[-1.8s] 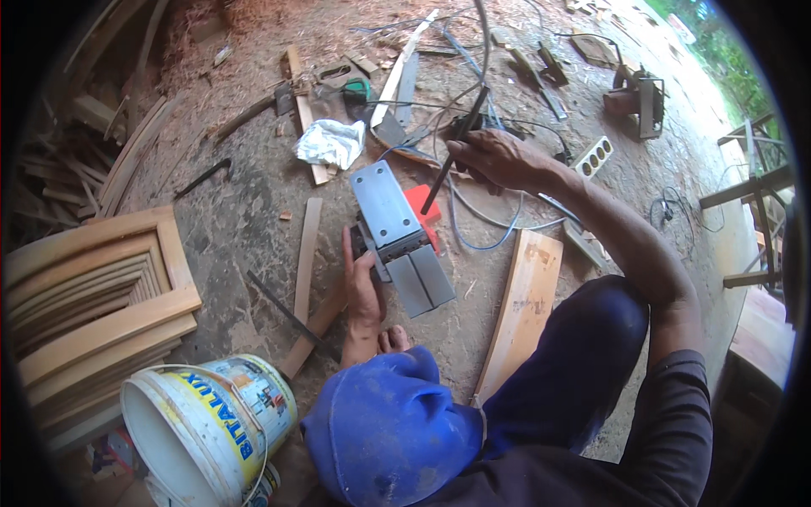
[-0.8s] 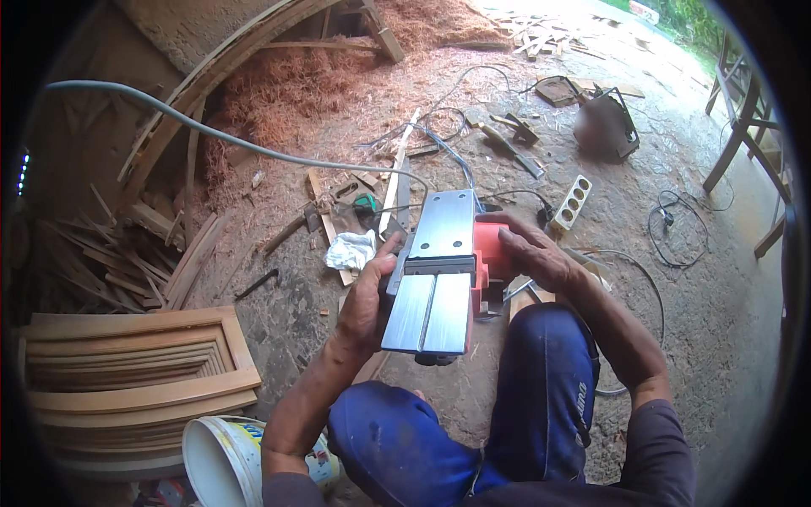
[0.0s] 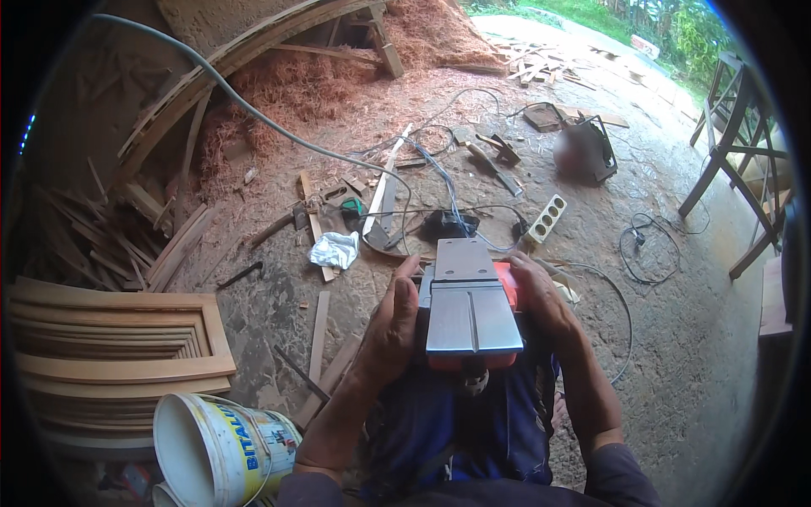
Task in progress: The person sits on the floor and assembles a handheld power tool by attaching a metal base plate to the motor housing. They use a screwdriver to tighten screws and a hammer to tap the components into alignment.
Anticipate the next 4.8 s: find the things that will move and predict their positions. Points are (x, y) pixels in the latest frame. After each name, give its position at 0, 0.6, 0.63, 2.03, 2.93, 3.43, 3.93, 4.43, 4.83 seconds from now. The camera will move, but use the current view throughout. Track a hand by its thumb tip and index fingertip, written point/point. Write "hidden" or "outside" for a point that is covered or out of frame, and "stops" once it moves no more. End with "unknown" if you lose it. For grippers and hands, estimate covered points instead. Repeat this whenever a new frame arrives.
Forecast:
left hand: (398, 280)/(414, 259) (409, 270)/(416, 276) (409, 271)/(415, 277) (416, 266)/(421, 272) (429, 270)/(438, 240) (434, 272)/(438, 240) (437, 270)/(444, 242) stops

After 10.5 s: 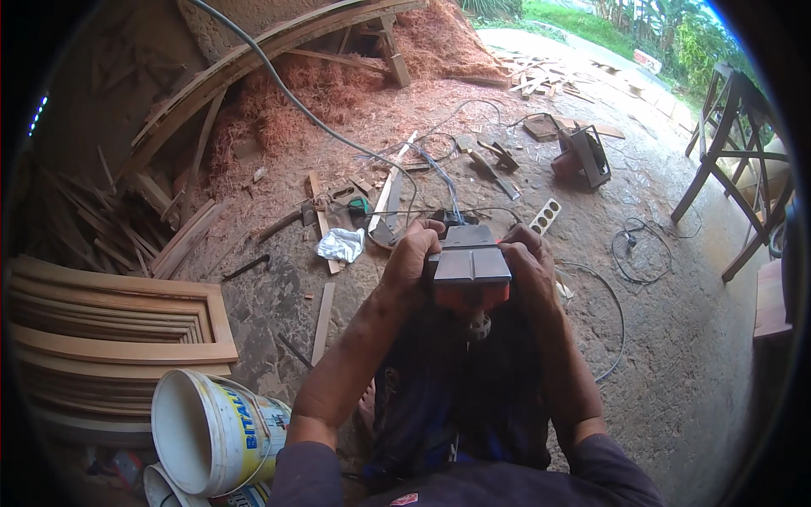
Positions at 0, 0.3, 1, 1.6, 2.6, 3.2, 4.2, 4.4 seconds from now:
left hand: (437, 247)/(444, 228) (438, 245)/(445, 227) (433, 247)/(445, 230) (429, 248)/(439, 231) (431, 249)/(440, 232) (432, 244)/(440, 230) (433, 250)/(435, 241) (432, 249)/(434, 243)
right hand: (504, 246)/(506, 253) (506, 246)/(506, 254) (490, 212)/(460, 235) (502, 240)/(498, 241) (503, 245)/(500, 252) stops

